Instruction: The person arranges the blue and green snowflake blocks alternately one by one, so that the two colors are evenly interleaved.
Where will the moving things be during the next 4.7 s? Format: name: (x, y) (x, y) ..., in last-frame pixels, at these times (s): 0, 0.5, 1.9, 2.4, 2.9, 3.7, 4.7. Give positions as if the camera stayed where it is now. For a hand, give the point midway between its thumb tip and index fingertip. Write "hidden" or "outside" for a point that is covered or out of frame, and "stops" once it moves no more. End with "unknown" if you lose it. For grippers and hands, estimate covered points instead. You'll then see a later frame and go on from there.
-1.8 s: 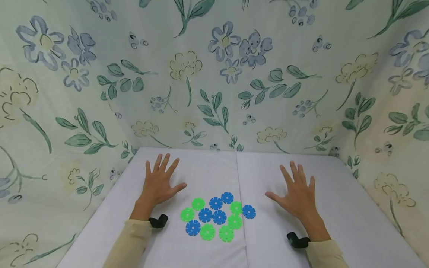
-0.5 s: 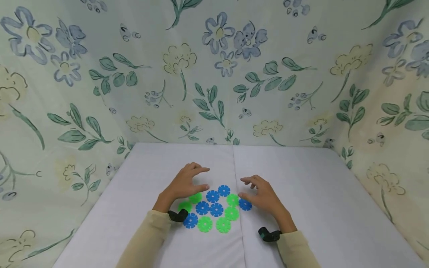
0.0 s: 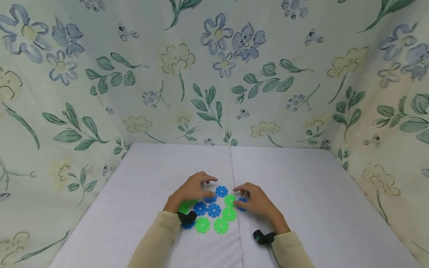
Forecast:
blue snowflake block: (222, 191) (222, 191) (222, 193) (222, 193) (221, 194) (200, 174) (155, 167)
left hand: (219, 188) (224, 191) (225, 194) (226, 194) (226, 196) (204, 174) (157, 167)

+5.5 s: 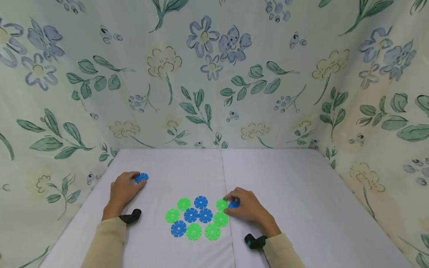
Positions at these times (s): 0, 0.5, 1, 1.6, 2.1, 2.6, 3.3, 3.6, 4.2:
green snowflake block: (222, 205) (222, 205) (222, 205) (221, 205) (221, 205) (219, 204) (218, 205) (220, 203) (215, 189)
right hand: (227, 207) (227, 206) (225, 207) (225, 206) (224, 206) (223, 206) (224, 206) (225, 204) (221, 191)

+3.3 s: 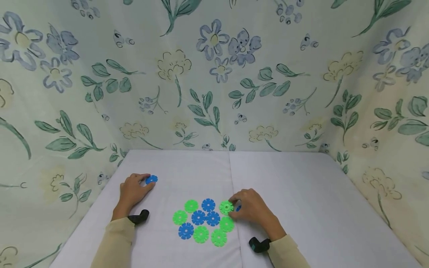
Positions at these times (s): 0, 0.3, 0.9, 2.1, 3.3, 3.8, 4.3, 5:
green snowflake block: (226, 208) (228, 206) (223, 192) (182, 166) (167, 181) stops
right hand: (232, 209) (233, 207) (229, 194) (186, 168) (172, 181) stops

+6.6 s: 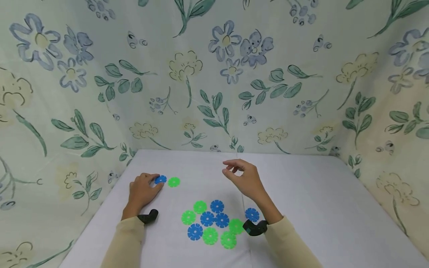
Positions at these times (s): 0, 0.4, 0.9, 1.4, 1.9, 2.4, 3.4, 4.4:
right hand: (227, 168) (254, 172) (258, 183) (259, 195) (258, 205) (255, 216) stops

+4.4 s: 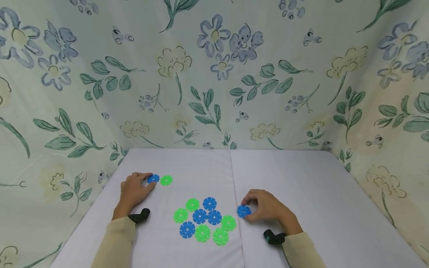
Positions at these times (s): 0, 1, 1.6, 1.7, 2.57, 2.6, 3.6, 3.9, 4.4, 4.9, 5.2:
blue snowflake block: (244, 211) (242, 198) (230, 181) (229, 179) (202, 168) (200, 168) (183, 169) (177, 175) (178, 177) stops
right hand: (247, 214) (246, 201) (233, 184) (233, 182) (205, 170) (203, 170) (186, 172) (180, 177) (181, 178) stops

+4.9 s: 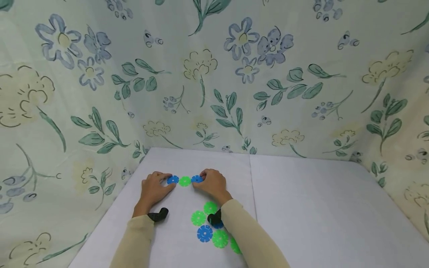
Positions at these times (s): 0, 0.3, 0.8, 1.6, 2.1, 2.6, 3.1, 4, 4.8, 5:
right hand: (200, 182) (200, 182) (200, 183) (200, 183) (203, 179) (212, 168) (229, 173) (255, 196) (256, 212) (253, 217)

